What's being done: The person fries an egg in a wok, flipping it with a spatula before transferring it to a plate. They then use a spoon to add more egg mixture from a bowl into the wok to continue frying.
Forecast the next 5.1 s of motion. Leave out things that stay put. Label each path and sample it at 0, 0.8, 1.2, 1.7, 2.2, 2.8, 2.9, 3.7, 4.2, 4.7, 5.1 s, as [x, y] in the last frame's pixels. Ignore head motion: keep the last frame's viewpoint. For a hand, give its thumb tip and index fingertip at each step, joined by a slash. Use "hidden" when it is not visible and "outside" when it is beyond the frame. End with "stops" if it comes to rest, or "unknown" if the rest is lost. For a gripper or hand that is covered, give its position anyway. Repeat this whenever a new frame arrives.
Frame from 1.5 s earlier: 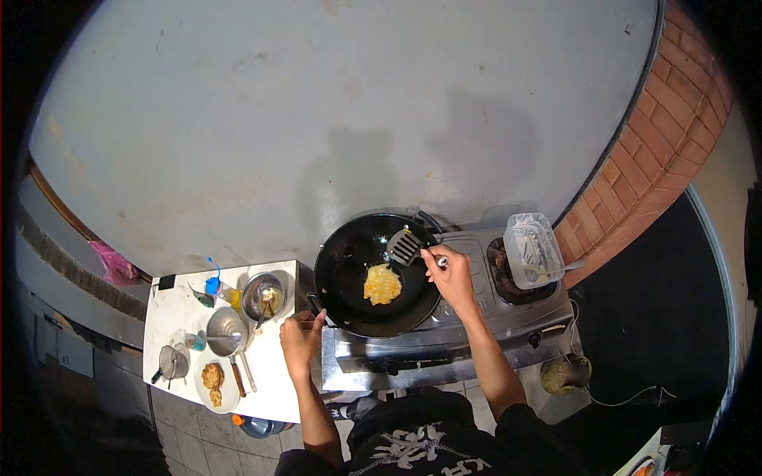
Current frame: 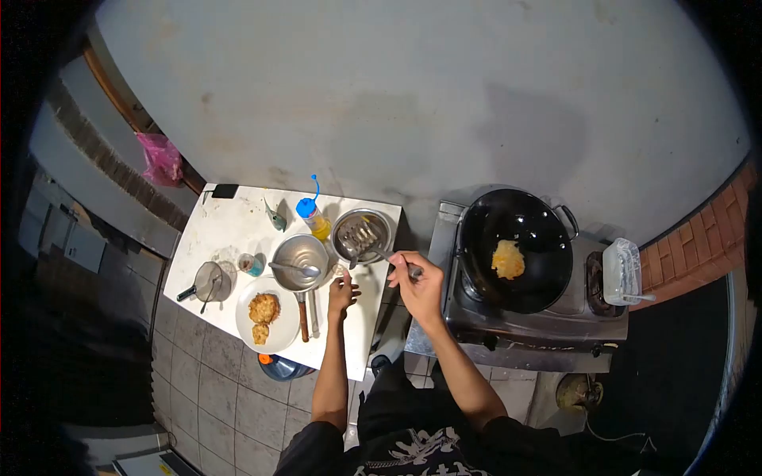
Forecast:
black slotted spatula with metal handle: [381, 253] [371, 251] [371, 249] [369, 254] [370, 250] [526, 283] [546, 293] [536, 271] stops
metal spoon with batter: [354, 261] [359, 249] stops
left hand: [347, 270]/[350, 279] [355, 264]/[360, 269] [352, 264]/[359, 268] [355, 263]/[361, 270] [355, 265]/[359, 271] [379, 272]/[378, 285] [395, 269]/[393, 283] [467, 276]/[452, 282] [463, 276]/[449, 282] stops
right hand: [397, 260]/[393, 261] [404, 254]/[391, 256] [402, 256]/[393, 258] [398, 265]/[387, 266] [406, 274]/[394, 270] [557, 337]/[544, 332] [572, 338]/[563, 333] [541, 276]/[537, 280] [545, 267]/[543, 275] stops

